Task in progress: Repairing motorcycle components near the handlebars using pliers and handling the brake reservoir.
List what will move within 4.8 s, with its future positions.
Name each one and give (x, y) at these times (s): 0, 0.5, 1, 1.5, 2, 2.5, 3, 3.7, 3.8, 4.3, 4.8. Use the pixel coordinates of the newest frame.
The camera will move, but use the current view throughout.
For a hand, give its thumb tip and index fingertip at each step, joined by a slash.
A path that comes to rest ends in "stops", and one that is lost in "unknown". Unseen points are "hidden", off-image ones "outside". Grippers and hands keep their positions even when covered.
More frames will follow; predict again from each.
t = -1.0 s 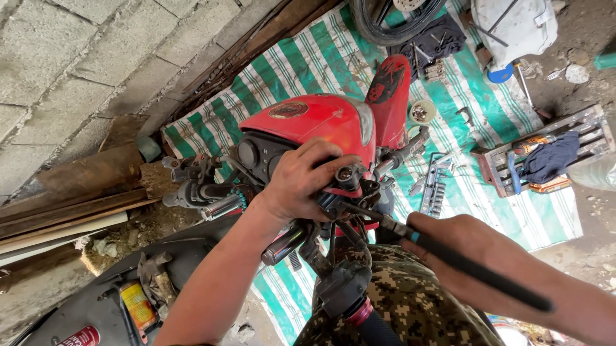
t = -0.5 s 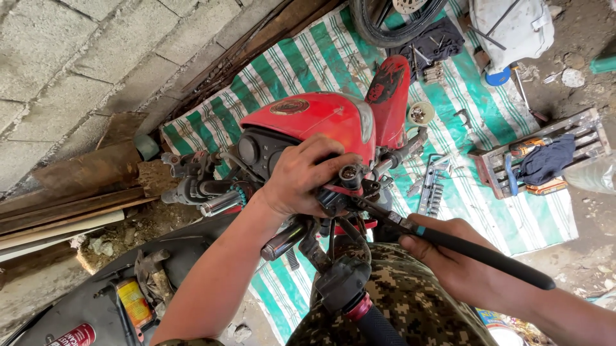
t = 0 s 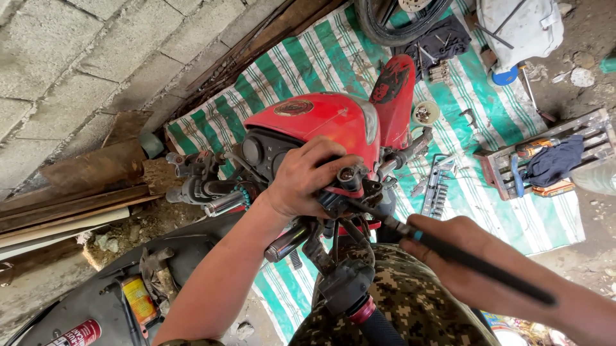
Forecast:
long-nose pliers with black handles: (430, 240) (441, 232) (435, 222) (432, 225) (434, 216) (500, 243) (434, 223) (484, 230) (492, 238) (457, 203) (429, 190)
black brake reservoir (master cylinder): (342, 190) (341, 185) (340, 181) (338, 183) (338, 179) (340, 176) (338, 179) (342, 177) (347, 186) (336, 189) (341, 192)
left hand: (360, 203)/(360, 158) (359, 206)/(360, 155) (359, 200)/(358, 152) (357, 205)/(358, 154) (363, 206)/(355, 155) (358, 199)/(353, 149) (358, 201)/(349, 151) (355, 217)/(358, 150) (354, 223)/(363, 156) (337, 196)/(347, 193) (353, 204)/(353, 198)
right hand: (403, 243)/(423, 254) (402, 238)/(415, 250) (396, 235)/(427, 252) (392, 232)/(420, 253) (391, 227)/(410, 250) (454, 247)/(459, 245) (394, 225)/(415, 241) (448, 254)/(462, 277) (460, 260)/(463, 280) (437, 209)/(436, 242) (408, 201)/(410, 228)

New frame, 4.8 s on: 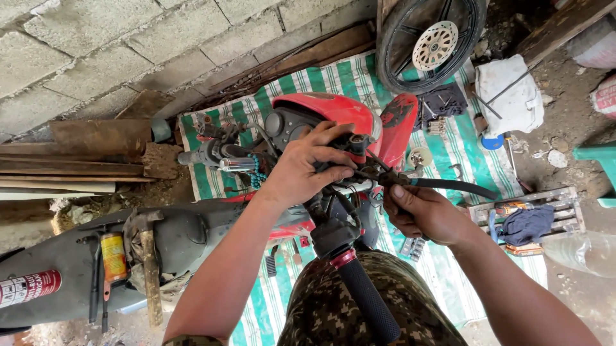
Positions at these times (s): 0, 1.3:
long-nose pliers with black handles: (416, 183) (455, 208)
black brake reservoir (master cylinder): (346, 159) (354, 142)
left hand: (354, 171)/(355, 165) (343, 159)/(362, 124)
right hand: (397, 189)/(394, 215) (425, 211)/(438, 227)

